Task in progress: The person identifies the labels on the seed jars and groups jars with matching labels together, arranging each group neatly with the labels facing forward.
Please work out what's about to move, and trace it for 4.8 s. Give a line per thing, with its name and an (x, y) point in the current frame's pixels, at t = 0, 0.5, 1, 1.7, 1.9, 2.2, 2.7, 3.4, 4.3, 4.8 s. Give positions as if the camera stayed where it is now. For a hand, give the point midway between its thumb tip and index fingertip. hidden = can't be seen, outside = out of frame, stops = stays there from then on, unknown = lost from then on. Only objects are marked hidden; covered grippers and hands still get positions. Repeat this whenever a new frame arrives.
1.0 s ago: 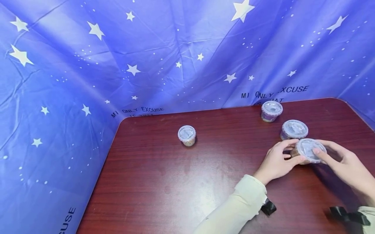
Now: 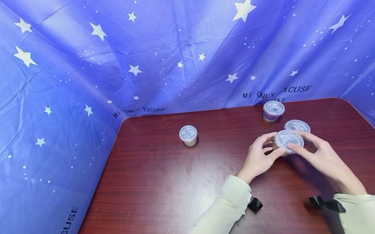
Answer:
seed jar with yellow label: (288, 142) (270, 140) (254, 139) (239, 140) (236, 141) (233, 143) (229, 144) (227, 146) (227, 145) (226, 142)
left hand: (285, 142) (267, 139) (250, 137) (234, 136) (231, 136) (227, 137) (223, 138) stops
right hand: (294, 139) (276, 138) (263, 136) (249, 136) (246, 136) (242, 137) (237, 135) (234, 139) (236, 136) (235, 135)

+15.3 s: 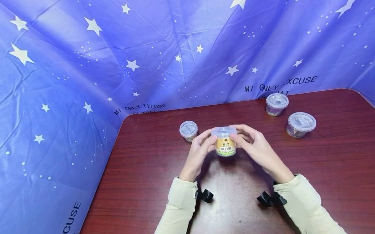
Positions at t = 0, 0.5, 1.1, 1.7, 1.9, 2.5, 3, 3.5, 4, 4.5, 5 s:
seed jar with yellow label: (224, 141) (224, 139) (218, 132) (215, 134) stops
left hand: (221, 133) (219, 132) (216, 128) (212, 131) (212, 131) (211, 130) (212, 130) (211, 131) (211, 132) (212, 128) (229, 124)
right hand: (233, 132) (232, 129) (225, 127) (220, 130) (220, 131) (220, 131) (220, 132) (232, 131) (238, 134) (248, 134) (264, 132)

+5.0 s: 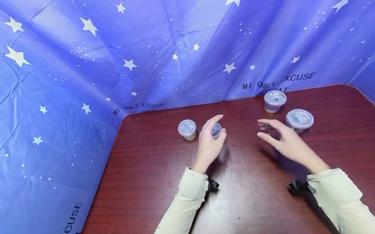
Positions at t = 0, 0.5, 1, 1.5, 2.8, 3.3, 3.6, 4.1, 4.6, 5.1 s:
seed jar with purple label: (299, 121) (299, 121) (299, 121) (296, 121) (298, 121) (299, 120) (299, 120) (299, 120) (293, 120) (284, 121)
left hand: (227, 122) (250, 127) (263, 126) (275, 125) (291, 118) (296, 119) (296, 119) (296, 118) (291, 119) (280, 119)
right hand: (262, 129) (278, 129) (295, 125) (310, 119) (313, 117) (312, 117) (312, 118) (311, 116) (306, 115) (296, 117)

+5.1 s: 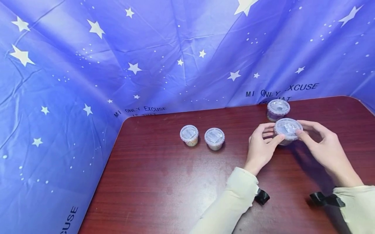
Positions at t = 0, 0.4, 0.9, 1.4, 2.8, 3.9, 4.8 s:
seed jar with purple label: (288, 131) (281, 132) (271, 134) (263, 134) (239, 139) (229, 140) (232, 141)
left hand: (284, 129) (277, 129) (267, 130) (258, 129) (232, 131) (226, 131) (227, 131)
right hand: (300, 127) (293, 128) (284, 130) (275, 130) (250, 132) (237, 132) (238, 130)

